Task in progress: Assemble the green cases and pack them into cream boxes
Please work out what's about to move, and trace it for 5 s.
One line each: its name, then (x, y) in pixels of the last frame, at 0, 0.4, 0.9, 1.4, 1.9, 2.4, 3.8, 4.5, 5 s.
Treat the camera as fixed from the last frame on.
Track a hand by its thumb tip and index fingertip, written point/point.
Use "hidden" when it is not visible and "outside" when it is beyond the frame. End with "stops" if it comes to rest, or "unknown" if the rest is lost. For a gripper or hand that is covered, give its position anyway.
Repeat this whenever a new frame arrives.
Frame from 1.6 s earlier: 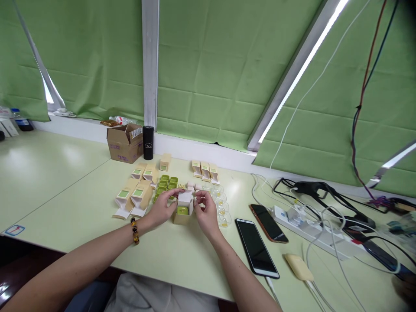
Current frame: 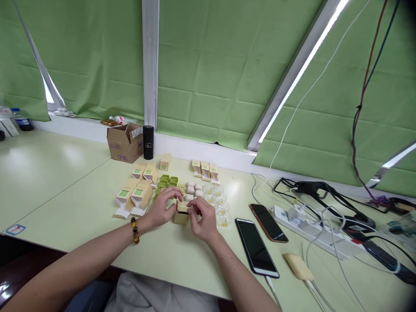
small cream box: (181, 214) (182, 216) (181, 217) (182, 217) (183, 213) (182, 211) (185, 209) (178, 180) (175, 167)
left hand: (175, 205)/(180, 203) (179, 211)/(180, 211) (178, 212)/(178, 215) (177, 213)/(176, 217) (172, 201)/(177, 204) (172, 199)/(179, 200) (181, 213)/(194, 200) (177, 167)/(184, 159) (184, 177)/(186, 169)
right hand: (190, 211)/(188, 210) (189, 214)/(188, 214) (189, 216)/(188, 218) (188, 217)/(189, 222) (195, 215)/(190, 206) (193, 217)/(192, 207) (199, 203)/(199, 202) (183, 215)/(182, 214) (181, 217)/(181, 219)

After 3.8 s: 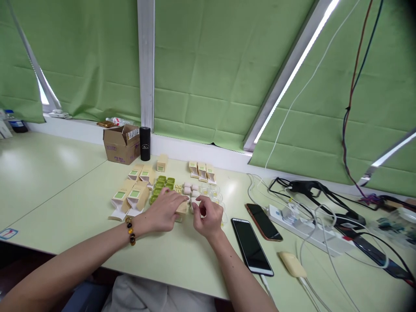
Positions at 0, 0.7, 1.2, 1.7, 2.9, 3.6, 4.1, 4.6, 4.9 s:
small cream box: (181, 210) (174, 181) (171, 168) (172, 164) hidden (170, 162) stops
green case shell: (153, 200) (153, 200) (153, 200) (153, 200) (153, 200) (156, 200) (174, 196) (180, 200) (180, 201)
left hand: (177, 214)/(190, 201) (174, 168)/(181, 160) (180, 178)/(183, 170) (187, 176)/(185, 170) (187, 156)/(185, 149) (151, 202)/(149, 206) (165, 199)/(168, 206) (179, 202)/(178, 205) (178, 198)/(175, 206)
right hand: (195, 204)/(195, 202) (179, 216)/(178, 215) (177, 217)/(177, 219) (177, 218)/(177, 221) (175, 220)/(175, 221) (169, 230)/(168, 221) (180, 213)/(179, 208) (183, 208)/(184, 195) (182, 210)/(184, 196)

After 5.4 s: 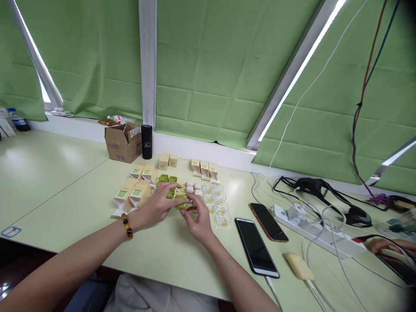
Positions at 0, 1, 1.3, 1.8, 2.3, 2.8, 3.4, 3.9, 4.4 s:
green case shell: (182, 203) (170, 186) (172, 189) (177, 194) (180, 199) (181, 202) (183, 203) stops
small pale yellow clip: hidden hidden (178, 209) (189, 197) (187, 200) (185, 202) (185, 202) hidden hidden
left hand: (171, 202)/(188, 200) (171, 186)/(170, 179) (172, 188)/(173, 181) (175, 191)/(180, 194) (178, 198)/(183, 193) (180, 201)/(186, 195) (182, 204)/(187, 196) stops
right hand: (183, 209)/(184, 196) (180, 211)/(176, 210) (182, 206)/(179, 204) (195, 195)/(190, 195) (187, 201)/(187, 197) (188, 204)/(185, 201) (190, 205)/(184, 203) (188, 204)/(182, 204) (188, 204)/(182, 206)

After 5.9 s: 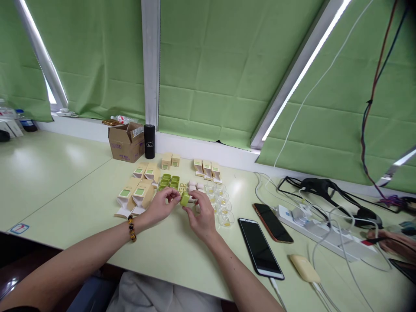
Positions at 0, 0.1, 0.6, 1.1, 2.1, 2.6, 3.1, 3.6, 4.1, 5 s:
left hand: (181, 196)/(180, 198) (181, 196)/(180, 199) (180, 195)/(179, 198) (178, 192)/(177, 196) (182, 203)/(186, 190) (180, 203)/(187, 191) (180, 203)/(186, 191) (180, 203)/(186, 191) (181, 203)/(186, 191) (175, 193)/(178, 199)
right hand: (186, 205)/(189, 194) (186, 205)/(188, 194) (186, 205)/(188, 194) (188, 204)/(190, 192) (189, 206)/(185, 198) (189, 206)/(183, 198) (189, 206)/(184, 201) (190, 206)/(183, 200) (189, 206)/(184, 197) (184, 207)/(186, 194)

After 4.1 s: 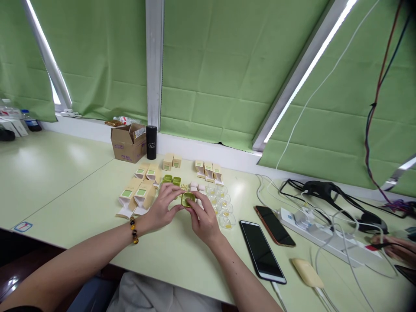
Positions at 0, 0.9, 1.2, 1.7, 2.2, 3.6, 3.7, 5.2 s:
green case shell: (188, 200) (184, 201) (186, 202) (179, 190) (178, 189) (182, 194) (182, 193) (184, 199)
white rounded insert: hidden hidden hidden (201, 209) (200, 209) (194, 199) (193, 197) (190, 200)
left hand: (182, 204)/(188, 192) (177, 194)/(180, 200) (177, 205)/(192, 195) (181, 196)/(181, 182) (179, 193)/(180, 180) (181, 195)/(183, 185) (181, 195)/(183, 185) (187, 207)/(188, 191)
right hand: (191, 207)/(185, 198) (186, 208)/(187, 195) (187, 206)/(188, 195) (206, 199)/(203, 195) (206, 212)/(203, 206) (190, 204)/(194, 190) (191, 200)/(194, 192) (188, 200)/(189, 195)

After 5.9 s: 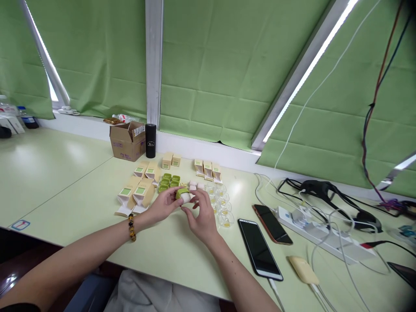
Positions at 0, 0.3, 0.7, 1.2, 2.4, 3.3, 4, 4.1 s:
left hand: (185, 200)/(186, 189) (186, 200)/(190, 200) (186, 201)/(191, 195) (188, 200)/(188, 194) (190, 204)/(190, 199) (186, 199)/(189, 202) (179, 201)/(188, 188) (178, 202)/(191, 191)

